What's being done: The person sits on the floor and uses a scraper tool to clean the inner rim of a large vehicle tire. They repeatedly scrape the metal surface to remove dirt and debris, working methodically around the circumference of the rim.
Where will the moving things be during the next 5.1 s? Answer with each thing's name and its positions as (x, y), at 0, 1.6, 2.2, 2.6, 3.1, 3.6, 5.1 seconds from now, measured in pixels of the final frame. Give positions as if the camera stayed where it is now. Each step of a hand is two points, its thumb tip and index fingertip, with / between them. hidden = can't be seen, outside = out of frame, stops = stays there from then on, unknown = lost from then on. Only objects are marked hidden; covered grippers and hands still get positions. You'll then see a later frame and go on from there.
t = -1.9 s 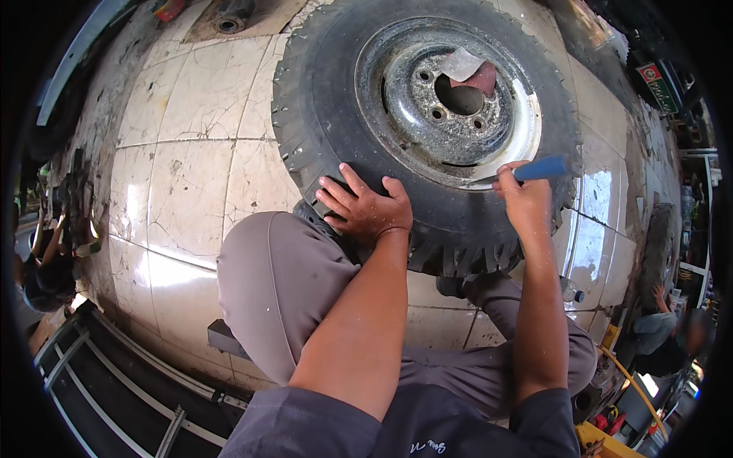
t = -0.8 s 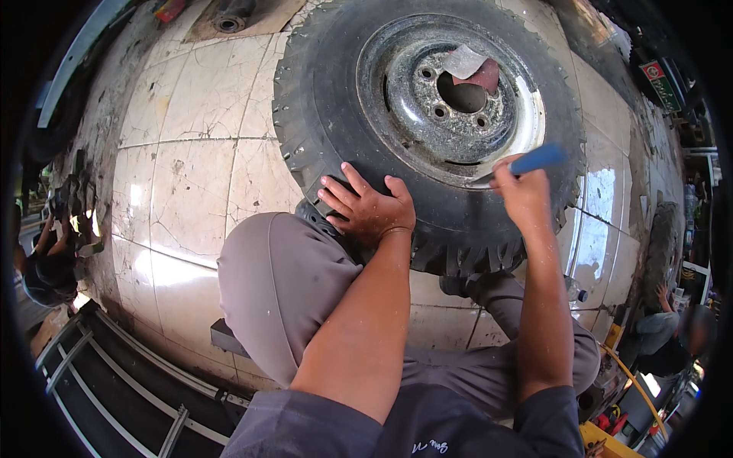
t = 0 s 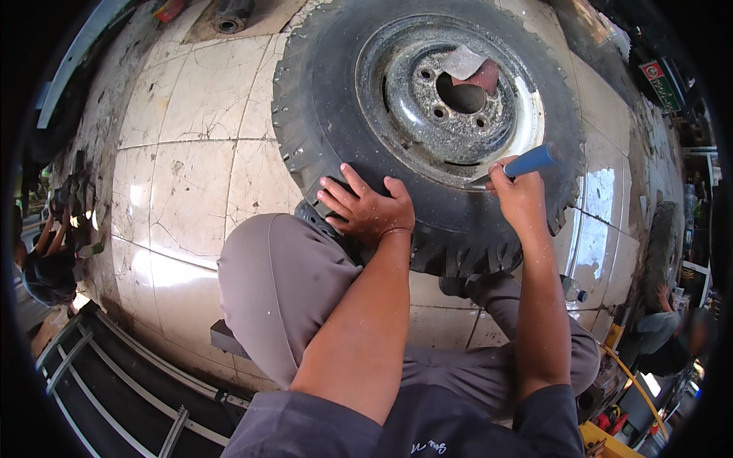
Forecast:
blue-handled scraper: (512, 169) (520, 170) (510, 156) (516, 147) (518, 148) (518, 151) (520, 180)
right hand: (498, 166)/(498, 170) (499, 165)/(499, 167) (493, 154)/(494, 159) (494, 146)/(495, 153) (495, 147)/(496, 156) (503, 145)/(503, 155) (502, 172)/(502, 176)

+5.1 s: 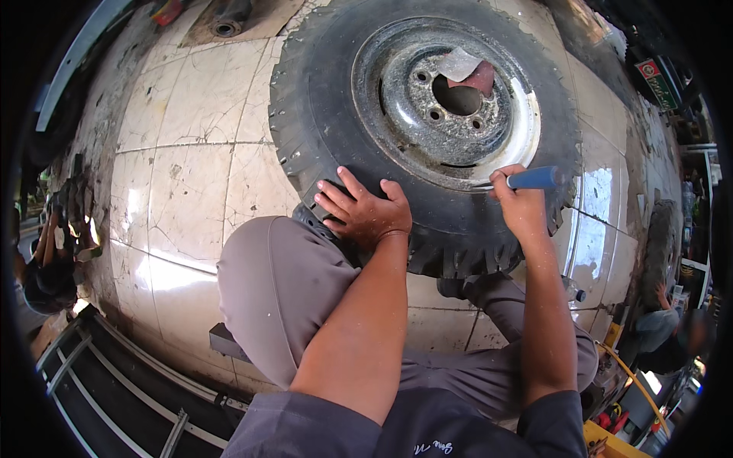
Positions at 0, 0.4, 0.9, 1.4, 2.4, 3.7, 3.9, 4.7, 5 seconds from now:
blue-handled scraper: (514, 181) (520, 191) (518, 193) (522, 193) (530, 163) (511, 151) (508, 154) (532, 180) (542, 167)
right hand: (496, 173)/(496, 178) (502, 178)/(502, 183) (501, 181)/(501, 185) (506, 181)/(506, 184) (512, 148)/(508, 160) (492, 140)/(498, 160) (491, 142)/(495, 163) (516, 168)/(514, 166) (527, 156)/(524, 155)

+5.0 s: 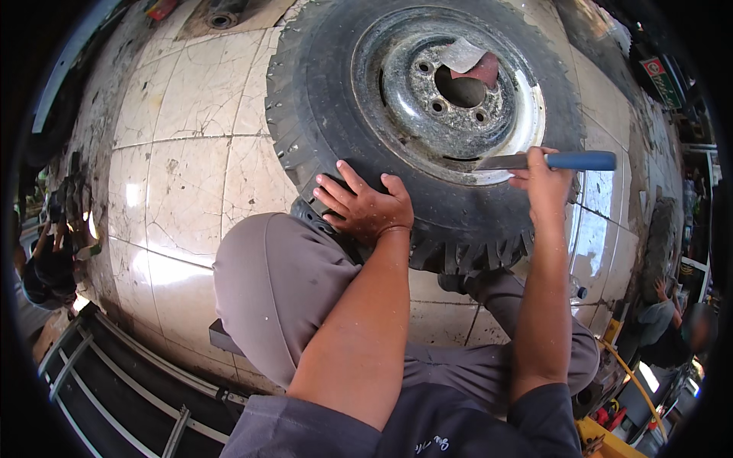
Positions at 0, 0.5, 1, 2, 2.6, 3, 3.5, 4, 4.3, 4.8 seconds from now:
blue-handled scraper: (547, 161) (543, 164) (532, 173) (535, 178) (531, 172) (546, 163) (564, 162) (559, 169) (550, 157) (473, 97)
right hand: (533, 150)/(529, 149) (529, 150)/(525, 150) (515, 160)/(513, 160) (520, 163)/(516, 163) (513, 160)/(510, 159) (530, 148)/(525, 149) (546, 154)/(548, 164) (537, 186)/(537, 182) (525, 174)/(522, 166) (455, 112)/(461, 120)

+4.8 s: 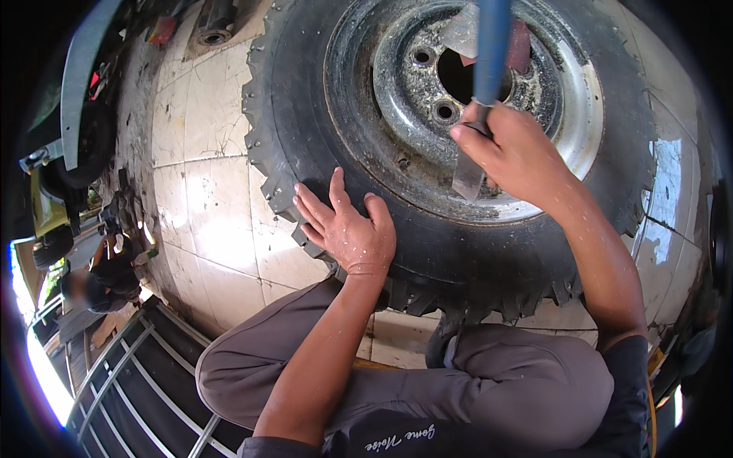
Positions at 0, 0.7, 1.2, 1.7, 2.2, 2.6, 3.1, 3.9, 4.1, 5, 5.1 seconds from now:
blue-handled scraper: (484, 103) (462, 125) (474, 137) (474, 123) (465, 129) (454, 150) (486, 138) (485, 143) (490, 152) (522, 141) (524, 132)
right hand: (456, 132)/(472, 138) (443, 153)/(463, 150) (448, 165)/(467, 163) (448, 151)/(467, 149) (450, 157)/(465, 142) (446, 173)/(458, 154) (453, 166)/(472, 159) (456, 167)/(471, 158) (465, 175)/(477, 168) (487, 163)/(489, 158) (483, 154)/(486, 149)

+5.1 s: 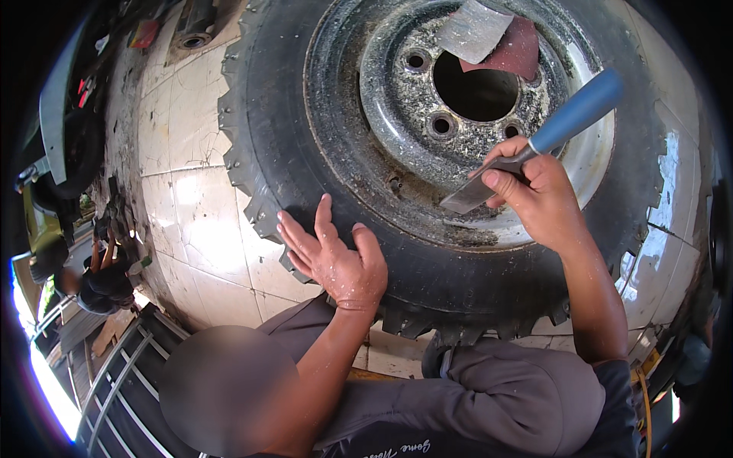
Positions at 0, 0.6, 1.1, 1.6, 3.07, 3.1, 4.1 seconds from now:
blue-handled scraper: (531, 149) (532, 150) (530, 150) (534, 151) (525, 158) (534, 154) (541, 181)
right hand: (485, 174)/(487, 166) (483, 170)/(484, 165) (482, 171)/(484, 165) (481, 177)/(482, 167) (478, 177)/(480, 170) (483, 172)/(485, 165) (495, 187)/(498, 189)

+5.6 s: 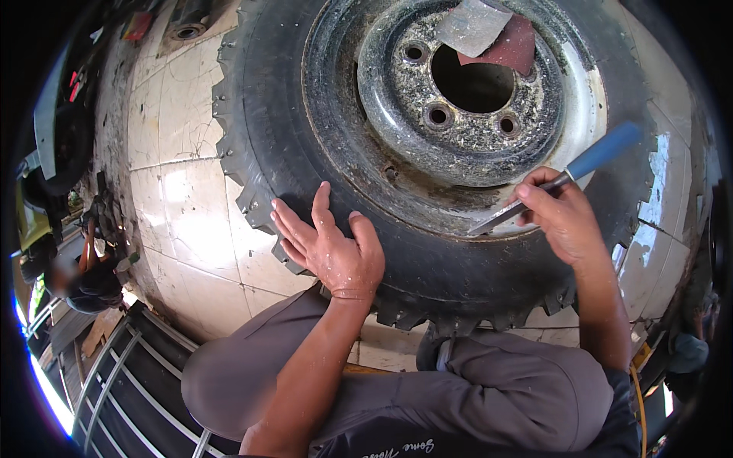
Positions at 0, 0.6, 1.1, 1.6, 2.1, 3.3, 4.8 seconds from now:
blue-handled scraper: (566, 176) (551, 166) (546, 164) (569, 157) (565, 155) (546, 150) (488, 132)
right hand: (521, 189)/(521, 188) (522, 173)/(523, 177) (516, 169)/(517, 177) (535, 162)/(536, 168) (533, 158)/(534, 164) (494, 160)/(498, 165) (459, 168)/(475, 167)

